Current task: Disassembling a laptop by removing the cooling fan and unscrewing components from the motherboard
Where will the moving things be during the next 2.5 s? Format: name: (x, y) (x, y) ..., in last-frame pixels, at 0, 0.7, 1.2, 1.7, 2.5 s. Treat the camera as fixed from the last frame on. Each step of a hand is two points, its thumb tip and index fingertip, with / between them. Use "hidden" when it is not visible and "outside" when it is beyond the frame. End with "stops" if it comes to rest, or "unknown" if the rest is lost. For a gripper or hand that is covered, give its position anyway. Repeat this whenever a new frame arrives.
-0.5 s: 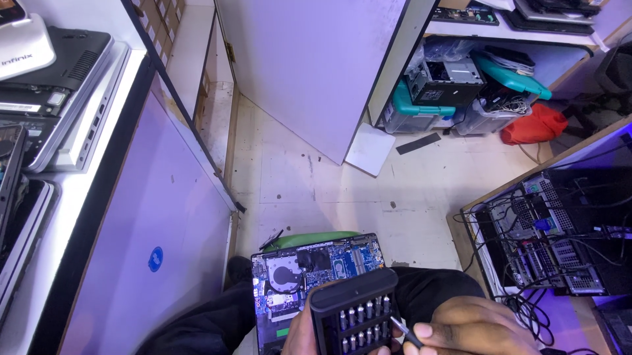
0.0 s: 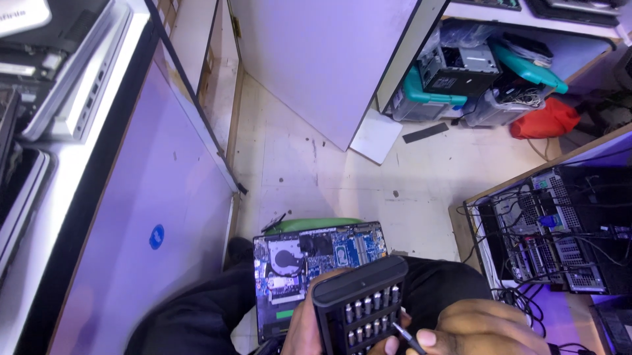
black screwdriver bit case: (361, 310) (365, 308) (367, 308) (359, 310) (340, 304)
precision screwdriver: (410, 340) (399, 349) (389, 354) (391, 350) (408, 346)
left hand: (399, 342)/(365, 282) (397, 338)/(368, 269) (393, 341)/(366, 267) (391, 337)/(358, 271) (339, 349)/(350, 266)
right hand: (325, 314)/(329, 317) (294, 315)/(293, 310) outside/(400, 348) (424, 352)/(399, 350) (452, 332)/(436, 330)

